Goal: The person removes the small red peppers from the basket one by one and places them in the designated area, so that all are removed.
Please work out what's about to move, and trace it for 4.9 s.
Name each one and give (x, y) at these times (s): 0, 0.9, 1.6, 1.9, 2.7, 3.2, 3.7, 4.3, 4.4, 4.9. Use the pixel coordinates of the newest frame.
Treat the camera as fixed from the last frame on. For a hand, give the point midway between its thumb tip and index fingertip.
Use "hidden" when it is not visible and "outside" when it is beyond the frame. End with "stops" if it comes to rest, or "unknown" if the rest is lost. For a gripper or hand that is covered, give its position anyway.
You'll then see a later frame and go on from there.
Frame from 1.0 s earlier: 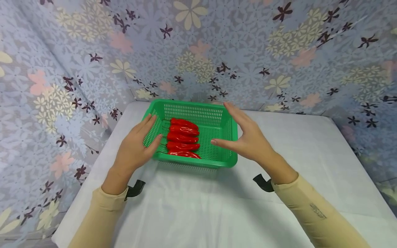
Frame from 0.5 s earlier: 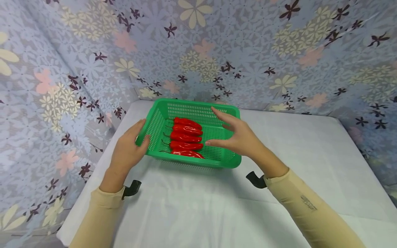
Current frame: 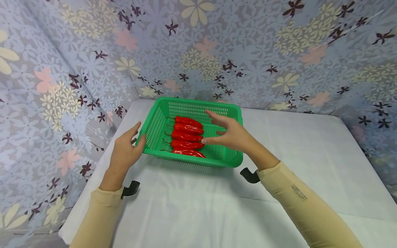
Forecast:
right hand: (209, 125) (200, 135) (198, 144) (199, 148) (197, 151) stops

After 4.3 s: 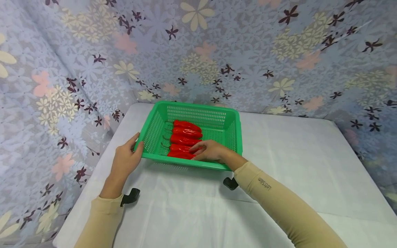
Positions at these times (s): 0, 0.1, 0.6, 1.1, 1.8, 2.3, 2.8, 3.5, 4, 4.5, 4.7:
small red pepper: (182, 156) (182, 156) (184, 155) (185, 154) (185, 150) (198, 130) (231, 107) (267, 107) (280, 123) (281, 131) (278, 134)
right hand: (196, 155) (196, 156) (196, 154) (199, 153) (202, 147) (216, 129) (246, 113) (277, 114) (287, 130) (286, 138) (284, 141)

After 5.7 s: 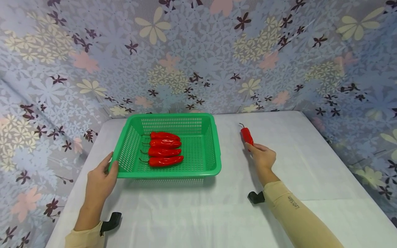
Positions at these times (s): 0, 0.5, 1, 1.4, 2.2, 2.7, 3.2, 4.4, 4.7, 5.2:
small red pepper: (247, 137) (246, 138) (238, 141) stops
right hand: (254, 144) (255, 143) (259, 135) (258, 134) (256, 132) (255, 131) (247, 127) (227, 118) (221, 116) (210, 113)

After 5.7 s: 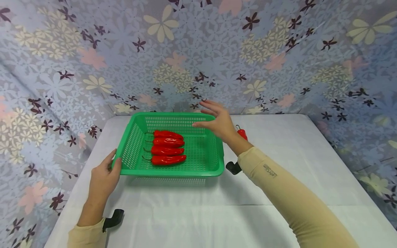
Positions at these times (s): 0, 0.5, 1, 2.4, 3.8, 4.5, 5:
right hand: (202, 113) (192, 112) (181, 115) (176, 135) (172, 139) stops

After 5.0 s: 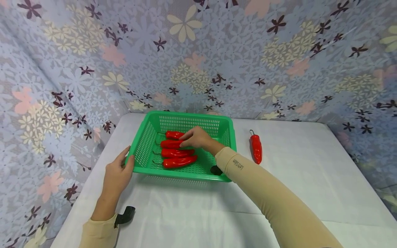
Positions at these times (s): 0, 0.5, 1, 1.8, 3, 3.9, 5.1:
small red pepper: (176, 145) (179, 139) (178, 127) (187, 110) (243, 105) (277, 122) (276, 147)
right hand: (185, 143) (188, 137) (189, 127) (199, 117) (250, 113) (281, 132) (278, 155)

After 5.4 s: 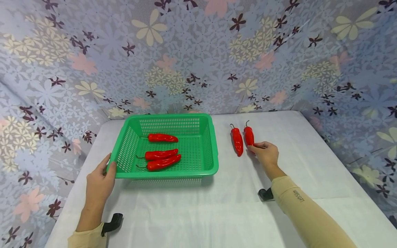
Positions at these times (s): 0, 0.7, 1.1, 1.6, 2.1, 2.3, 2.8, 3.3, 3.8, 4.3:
right hand: (256, 146) (256, 144) (257, 141) (263, 126) (260, 118) (257, 116) (246, 113) (228, 109) (214, 106) (197, 106)

